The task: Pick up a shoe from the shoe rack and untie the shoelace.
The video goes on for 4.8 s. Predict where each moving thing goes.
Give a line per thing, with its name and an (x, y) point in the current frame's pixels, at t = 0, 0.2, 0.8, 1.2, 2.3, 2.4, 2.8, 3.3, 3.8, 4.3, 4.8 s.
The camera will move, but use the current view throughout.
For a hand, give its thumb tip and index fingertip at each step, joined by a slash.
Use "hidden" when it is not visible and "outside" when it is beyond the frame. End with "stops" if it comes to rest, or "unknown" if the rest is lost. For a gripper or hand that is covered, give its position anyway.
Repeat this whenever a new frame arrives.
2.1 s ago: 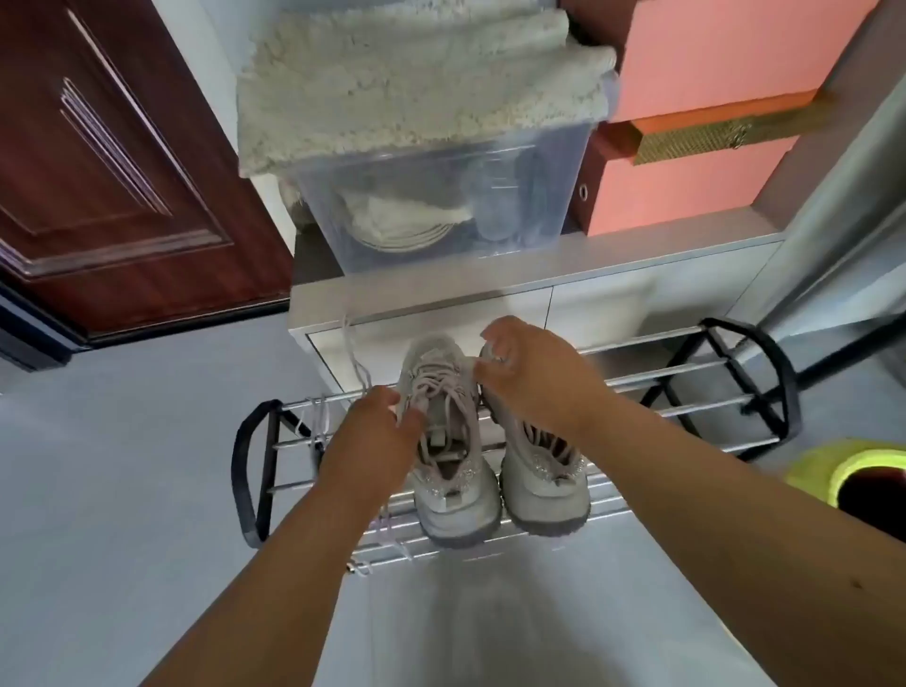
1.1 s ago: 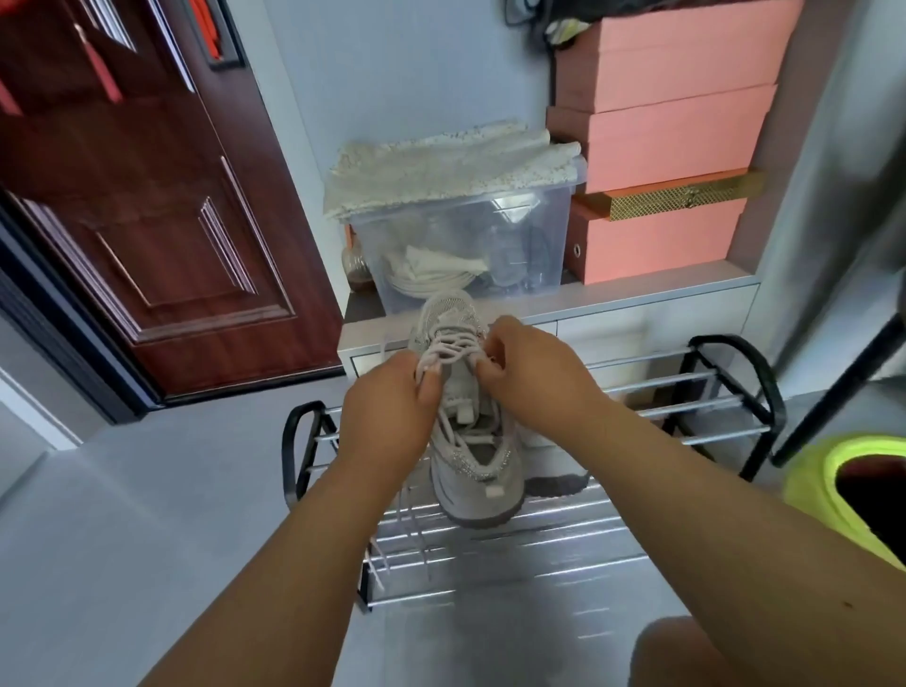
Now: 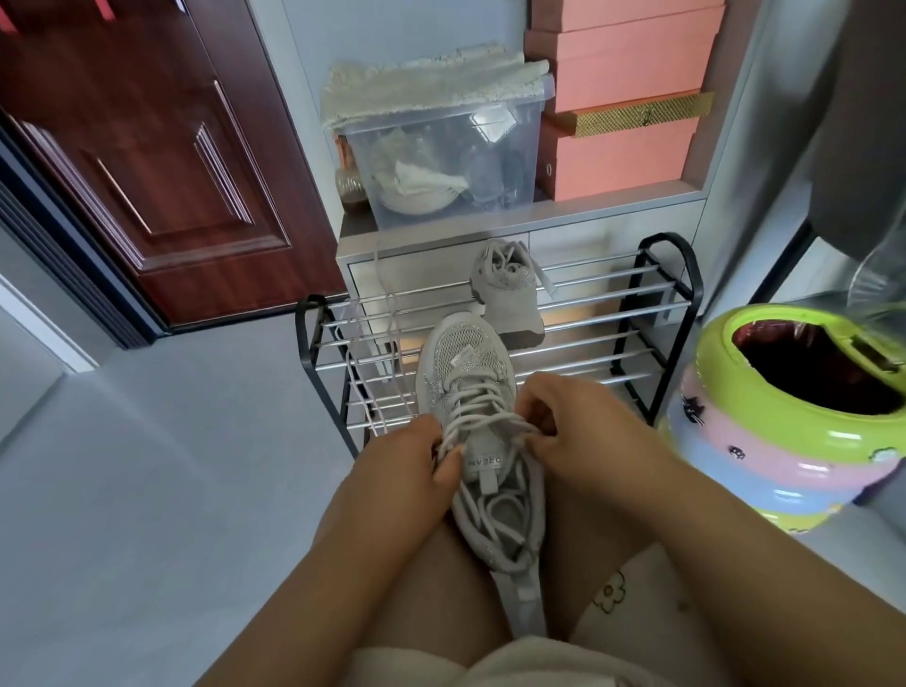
light grey shoelace: (478, 418) (481, 408) (481, 401) (480, 401) (473, 401) (473, 400) (475, 402) (466, 404) (468, 396) (463, 395) (471, 403)
left hand: (464, 435)/(443, 457) (469, 425)/(451, 425) (442, 391)/(451, 417) (421, 384)/(422, 376) (452, 402)/(449, 423) (440, 391)/(441, 415) (455, 403)/(453, 426) (377, 368)/(391, 387) (445, 373)/(441, 429) (416, 368)/(407, 416) (469, 390)/(457, 411)
right hand: (515, 432)/(517, 418) (500, 430)/(517, 417) (504, 380)/(526, 388) (536, 367)/(542, 351) (486, 417)/(509, 416) (499, 401)/(512, 407) (495, 410)/(512, 414) (569, 348)/(560, 343) (480, 385)/(498, 387) (480, 398)/(507, 409) (472, 403)/(496, 401)

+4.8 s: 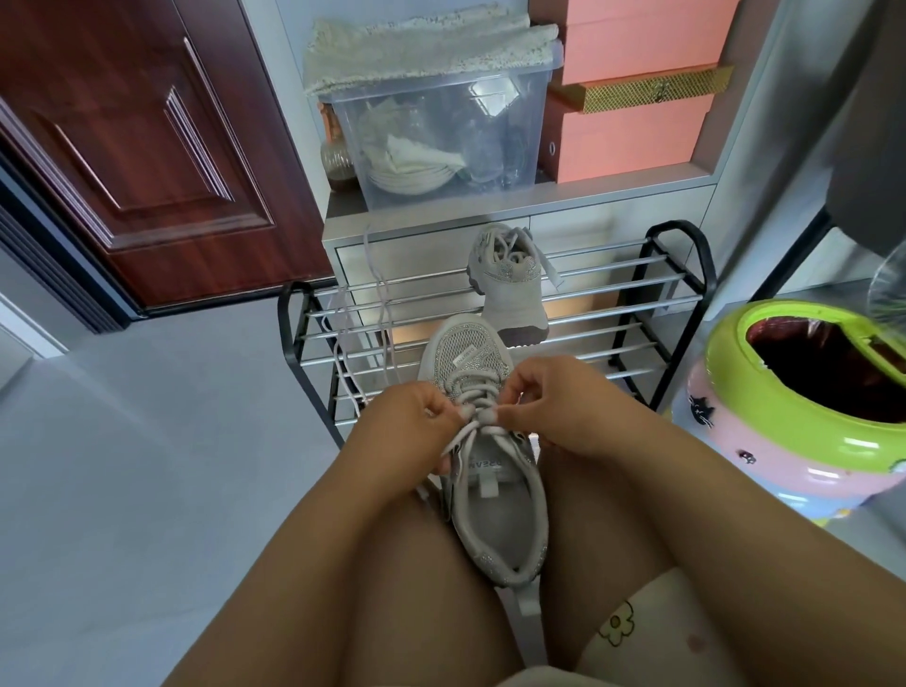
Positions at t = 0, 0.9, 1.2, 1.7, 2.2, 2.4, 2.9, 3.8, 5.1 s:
light grey shoelace: (476, 414) (476, 398) (476, 403) (476, 401) (480, 405) (473, 404) (478, 402) (469, 394) (482, 408)
left hand: (473, 399)/(460, 422) (367, 346)/(348, 363) (446, 394)/(446, 428) (351, 353)/(362, 388) (470, 384)/(459, 440) (405, 357)/(435, 411) (448, 389)/(446, 433) (409, 360)/(419, 382) (484, 398)/(471, 410)
right hand: (476, 415)/(503, 411) (584, 331)/(606, 315) (503, 402)/(519, 407) (603, 308)/(628, 345) (492, 405)/(519, 412) (523, 363)/(542, 381) (492, 396)/(516, 407) (498, 370)/(514, 379) (489, 387)/(500, 397)

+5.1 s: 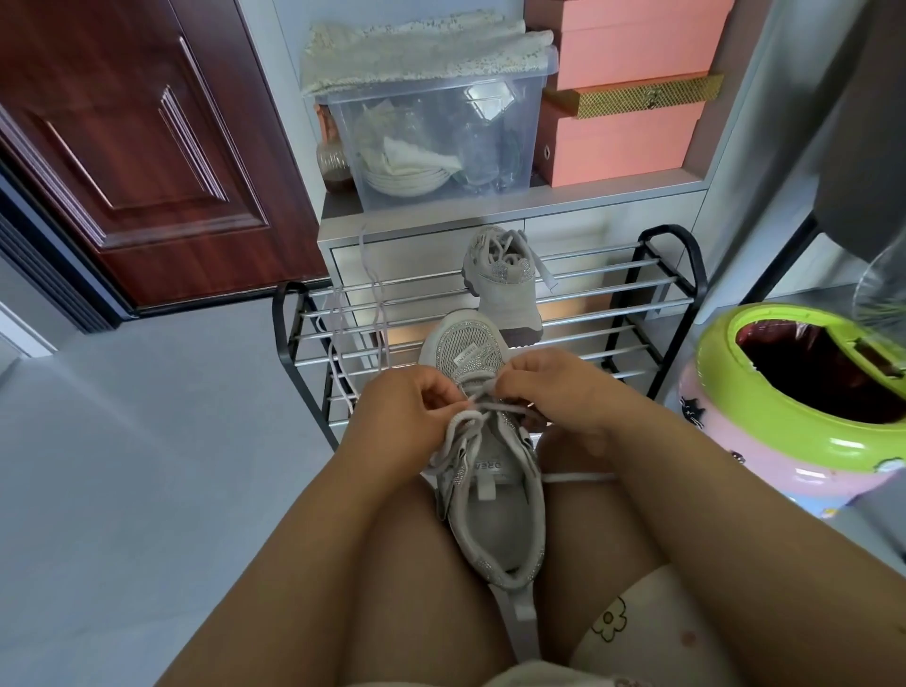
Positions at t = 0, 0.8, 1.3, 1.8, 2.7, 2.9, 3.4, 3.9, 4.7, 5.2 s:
light grey shoelace: (477, 408) (477, 398) (474, 396) (471, 399) (471, 397) (469, 392) (464, 391) (470, 388) stops
left hand: (479, 398)/(466, 409) (445, 376)/(450, 385) (385, 351)/(383, 356) (449, 400)/(440, 412) (461, 403)/(443, 425) (436, 391)/(429, 415) (383, 382)/(391, 389) (445, 386)/(432, 413) (452, 385)/(435, 402) (359, 352)/(383, 365)
right hand: (484, 387)/(495, 397) (502, 369)/(515, 369) (565, 340)/(577, 326) (493, 391)/(503, 386) (482, 400)/(501, 398) (486, 377)/(506, 394) (521, 357)/(528, 369) (496, 378)/(524, 391) (488, 391)/(512, 390) (523, 356)/(532, 356)

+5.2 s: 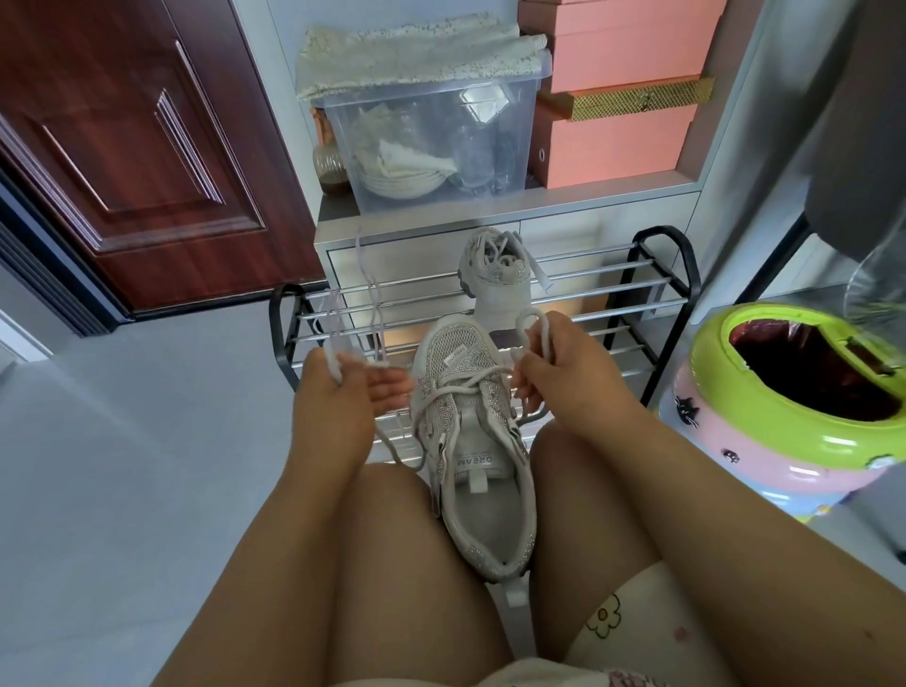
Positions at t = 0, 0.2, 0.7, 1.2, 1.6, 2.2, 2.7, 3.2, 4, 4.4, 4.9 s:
light grey shoelace: (463, 382) (462, 383) (457, 391) (460, 373) (469, 351) (450, 335) (460, 308) (475, 294) (478, 283) (450, 276) (472, 277)
left hand: (356, 353)/(380, 365) (434, 374)/(419, 391) (450, 367)/(449, 374) (453, 314)/(462, 325) (478, 310)/(482, 332) (447, 262)/(467, 277) (458, 263)/(477, 290) (470, 277)/(497, 309) (481, 277)/(503, 303) (434, 198)/(457, 213) (430, 252)/(476, 287)
right hand: (518, 355)/(527, 356) (493, 377)/(498, 393) (464, 383)/(473, 385) (460, 306)/(468, 314) (458, 226)/(471, 237) (431, 340)/(440, 370) (465, 212)/(461, 235) (469, 231)/(463, 254) (475, 209)/(466, 230) (438, 299)/(444, 328) (455, 256)/(485, 280)

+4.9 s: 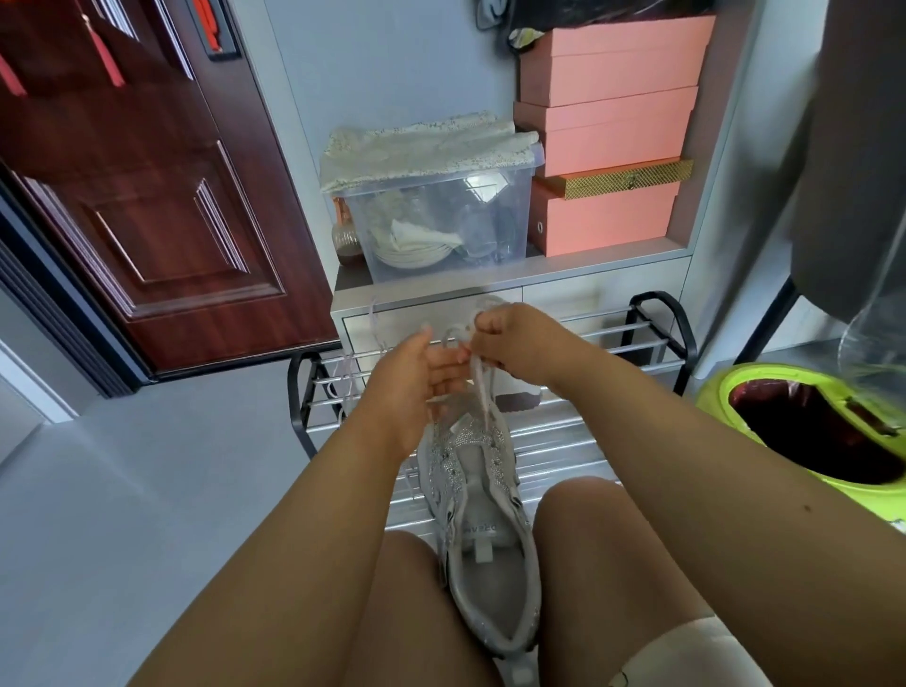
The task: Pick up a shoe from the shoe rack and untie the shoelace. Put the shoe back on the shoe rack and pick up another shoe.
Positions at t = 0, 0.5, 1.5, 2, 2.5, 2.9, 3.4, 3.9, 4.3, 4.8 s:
light grey sneaker: (478, 516) (478, 516) (478, 516) (478, 516) (478, 516) (478, 516) (478, 516) (496, 512) (489, 520) (450, 554)
light grey shoelace: (474, 354) (474, 381) (569, 360) (655, 356) (808, 389) hidden hidden hidden hidden hidden
left hand: (436, 331)/(478, 361) (423, 339)/(435, 366) (575, 357)/(558, 364) (640, 362)/(657, 365) (757, 320)/(781, 375) (720, 323)/(722, 352) (515, 381)/(504, 397) (470, 489)/(454, 490) (430, 470)/(432, 481) (405, 513)/(404, 510)
right hand: (458, 336)/(485, 358) (521, 380)/(532, 404) (606, 290)/(584, 305) (688, 322)/(673, 340) (857, 358)/(839, 380) (746, 349)/(721, 370) (510, 412)/(533, 428) (515, 485)/(518, 475) (514, 452)/(509, 455) (476, 486)/(481, 494)

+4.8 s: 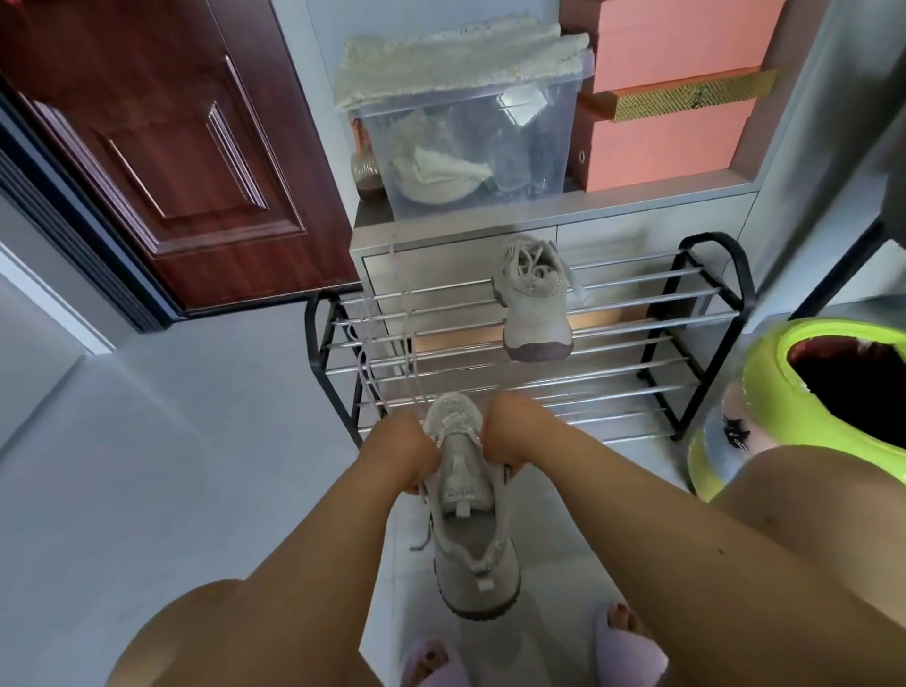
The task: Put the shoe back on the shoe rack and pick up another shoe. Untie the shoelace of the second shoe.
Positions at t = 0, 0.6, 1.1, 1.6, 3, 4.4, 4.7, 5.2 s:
light grey sneaker: (469, 506) (451, 501) (456, 502) (457, 490) (457, 490) hidden hidden hidden
light grey sneaker with tag: (534, 297) (534, 297) (534, 297) (534, 297) (533, 303) (508, 483) stops
left hand: (424, 460)/(423, 458) (421, 488)/(422, 494) (435, 501)/(436, 507) (436, 492)/(434, 504) (521, 245)/(503, 266) (483, 476)/(469, 499) (476, 494)/(464, 513) (485, 492)/(501, 453)
right hand: (498, 438)/(504, 447) (480, 480)/(471, 484) (487, 492)/(481, 494) (490, 489)/(485, 490) (529, 244)/(547, 264) (544, 491)/(537, 460) (544, 507)/(535, 473) (509, 499)/(485, 459)

